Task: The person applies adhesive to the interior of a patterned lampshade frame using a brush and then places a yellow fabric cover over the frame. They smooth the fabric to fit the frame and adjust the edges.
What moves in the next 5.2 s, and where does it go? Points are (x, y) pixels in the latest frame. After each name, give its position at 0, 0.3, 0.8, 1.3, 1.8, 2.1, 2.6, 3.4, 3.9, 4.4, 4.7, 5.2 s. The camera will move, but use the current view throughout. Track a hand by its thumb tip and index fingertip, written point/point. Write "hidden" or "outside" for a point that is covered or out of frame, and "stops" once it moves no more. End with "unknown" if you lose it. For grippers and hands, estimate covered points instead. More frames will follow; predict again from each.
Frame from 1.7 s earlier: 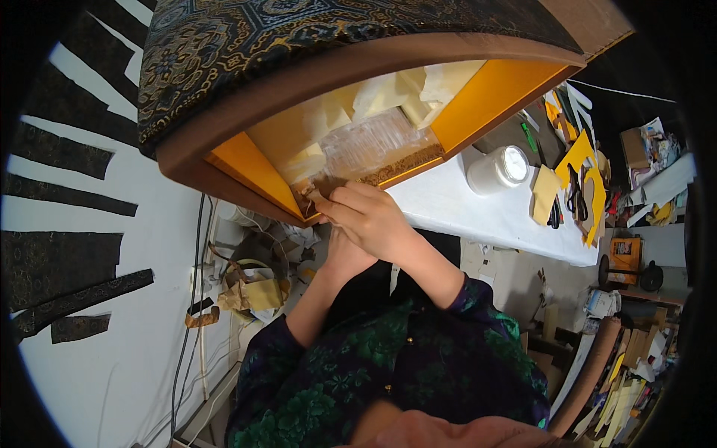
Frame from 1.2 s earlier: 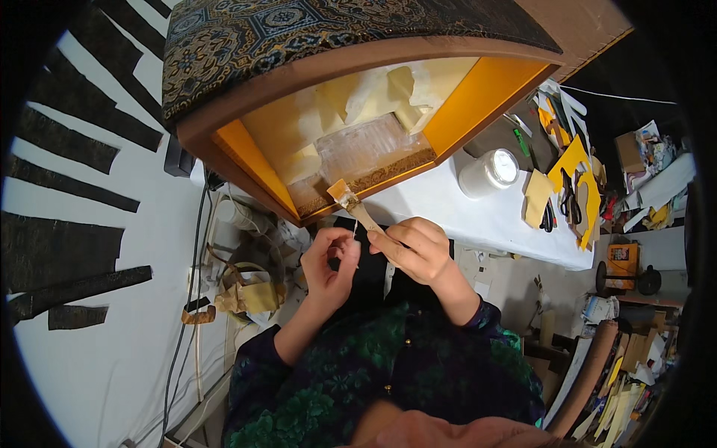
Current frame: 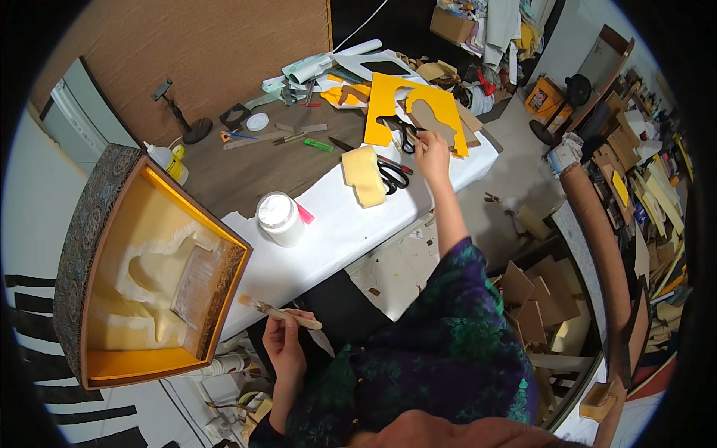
wooden-handled glue brush: (281, 315) (286, 312) (309, 293) (323, 292) (341, 286) (355, 290) (384, 289) (355, 301) (329, 295) (330, 297) (332, 281) (325, 261)
large black tailor's scissors: (384, 175) (374, 177) (365, 160) (409, 174) (423, 278) (429, 279) (448, 287) (387, 185) (377, 179) stops
pale yellow foam piece: (363, 176) (356, 178) (326, 183) (326, 183) (326, 183) (326, 183) (326, 183) (326, 183) (326, 183) (326, 183) (326, 183) (342, 181)
left hand: (289, 317)/(296, 313) (295, 318)/(302, 314) (318, 305)/(329, 297) (317, 299)/(337, 301) (333, 293)/(349, 301) (348, 292)/(363, 302) (377, 289)/(390, 304) (351, 307)/(364, 314) (329, 302)/(343, 306) (330, 304)/(344, 304) (335, 291)/(347, 291) (337, 268)/(336, 280)
right hand: (415, 140)/(415, 141) (375, 170)/(369, 165) (384, 182)/(389, 164) (432, 210)/(438, 187) (455, 306)/(459, 273) (459, 307)/(462, 277) (470, 315)/(475, 291) (401, 213)/(408, 198) (387, 203)/(378, 205) (384, 209)/(373, 217) (364, 180)/(363, 182) (358, 204)/(369, 183)

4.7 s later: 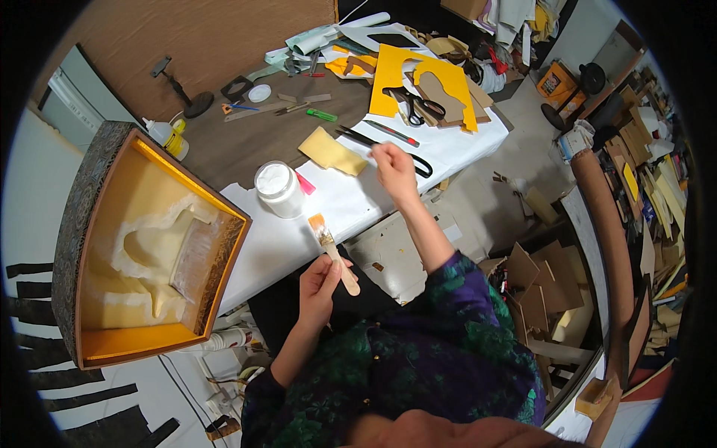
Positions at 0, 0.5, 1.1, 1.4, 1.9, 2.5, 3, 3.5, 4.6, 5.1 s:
wooden-handled glue brush: (334, 254) (327, 233) (366, 212) (380, 237) (366, 233) (325, 190) (348, 231) (369, 248) (370, 250) (374, 251)
pale yellow foam piece: (332, 152) (348, 151) (385, 184) (379, 196) (392, 199) (348, 183) stops
left hand: (337, 264)/(349, 266) (339, 241)/(338, 254) (389, 208)/(390, 209) (399, 227)/(399, 228) (393, 225)/(393, 229) (346, 196)/(341, 200) (374, 232)/(374, 233) (395, 247)/(398, 248) (395, 247)/(400, 247) (400, 249)/(404, 251)
right hand: (371, 151)/(370, 153) (364, 176)/(377, 155) (415, 194)/(415, 181) (409, 188)/(421, 170) (443, 182)/(423, 184) (437, 202)/(432, 193) (445, 218)/(446, 211) (461, 219)/(461, 211) (463, 223)/(465, 216) (499, 218)/(499, 212)

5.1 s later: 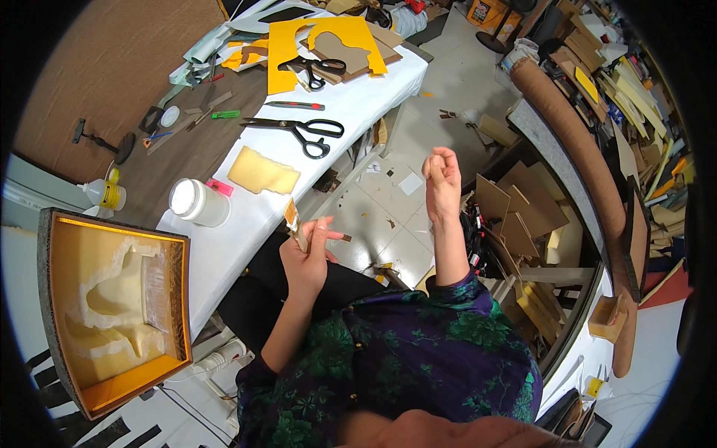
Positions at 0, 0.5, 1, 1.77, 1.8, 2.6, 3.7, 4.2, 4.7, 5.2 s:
wooden-handled glue brush: (297, 231) (363, 185) (375, 173) (384, 195) (384, 194) (372, 189) (377, 188) (370, 172) (357, 182) (357, 171)
left hand: (320, 221)/(331, 221) (396, 199)/(396, 194) (410, 185)/(410, 199) (415, 205)/(417, 203) (419, 209)/(420, 203) (419, 211)/(414, 207) (420, 219)/(416, 208) (399, 181)/(403, 195) (387, 197)/(395, 193) (366, 204)/(337, 170)
right hand: (432, 154)/(432, 148) (436, 154)/(417, 141) (420, 172)/(401, 158) (437, 172)/(405, 161) (438, 172)/(405, 161) (429, 177)/(392, 169) (434, 180)/(390, 175) (424, 181)/(403, 173) (420, 174)/(426, 170) (357, 200)/(354, 199)

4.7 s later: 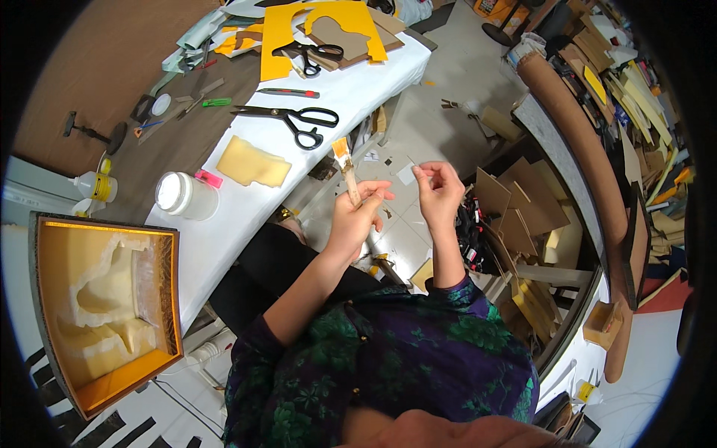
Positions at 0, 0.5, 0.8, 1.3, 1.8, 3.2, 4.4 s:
wooden-handled glue brush: (348, 176) (349, 165) (256, 160) (174, 175) (192, 158) (202, 193) (199, 184)
left hand: (380, 192)/(389, 187) (358, 199)/(328, 162) (276, 259)/(251, 237) (213, 357)/(208, 353) (202, 360)/(197, 357) (204, 360)/(199, 360) (211, 353)/(205, 352)
right hand: (417, 168)/(422, 164) (348, 195)/(345, 193) (272, 165)/(271, 168) (171, 175)/(175, 169) (204, 133)/(207, 143) (209, 192)/(216, 190) (213, 192)/(206, 186)

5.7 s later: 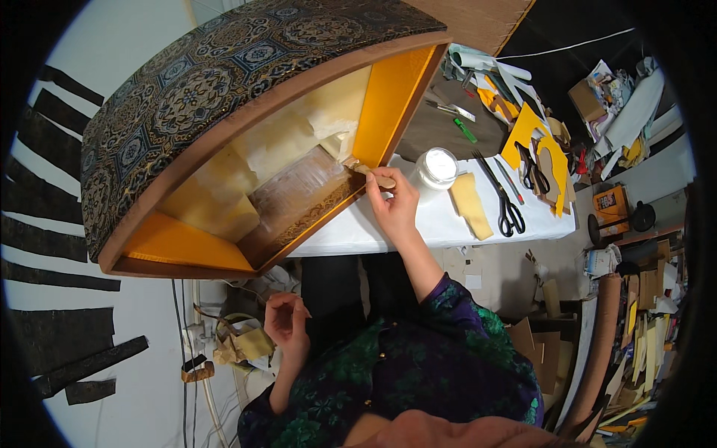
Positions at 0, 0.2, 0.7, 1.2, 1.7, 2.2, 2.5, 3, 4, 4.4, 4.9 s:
wooden-handled glue brush: (369, 172) (369, 175) (370, 174) (365, 173) (369, 181) (363, 183) (348, 188) (307, 232) (259, 258) (278, 248) (260, 257)
left hand: (299, 302)/(295, 298) (297, 301)/(293, 297) (299, 299)/(294, 295) (300, 300)/(296, 295) (300, 300)/(296, 295) (302, 301)/(298, 296) (302, 301)/(297, 296) (302, 281)/(284, 261) stops
right hand: (370, 175)/(376, 175) (370, 179)/(376, 179) (371, 177)/(376, 175) (365, 176)/(372, 175) (371, 184)/(378, 185) (358, 184)/(367, 187) (345, 190)/(355, 194) (305, 235)/(314, 233) (259, 268)/(268, 261) (283, 263)/(280, 248) (282, 279)/(264, 264)

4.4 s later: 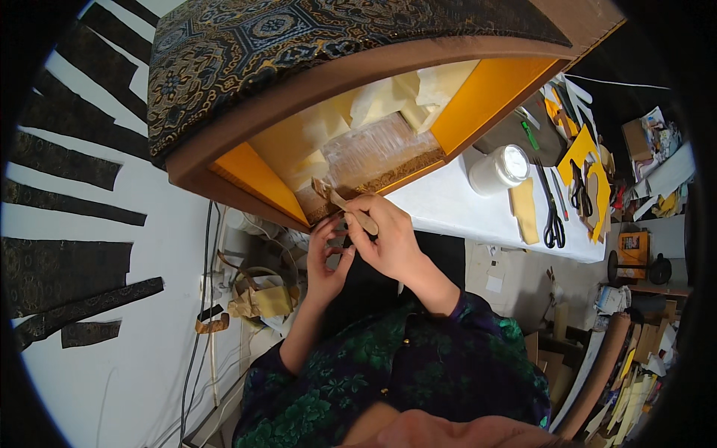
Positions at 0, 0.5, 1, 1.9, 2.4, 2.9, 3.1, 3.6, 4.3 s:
wooden-handled glue brush: (345, 206) (322, 212) (318, 210) (320, 210) (318, 209) (318, 208) (324, 225) (334, 206) (343, 204)
right hand: (347, 223)/(349, 207) (340, 240)/(326, 220) (332, 238)/(319, 221) (337, 237)/(323, 219) (337, 236)/(324, 220) (338, 239)/(323, 221) (342, 246)/(325, 230) (354, 230)/(338, 214) (369, 218)/(351, 208)

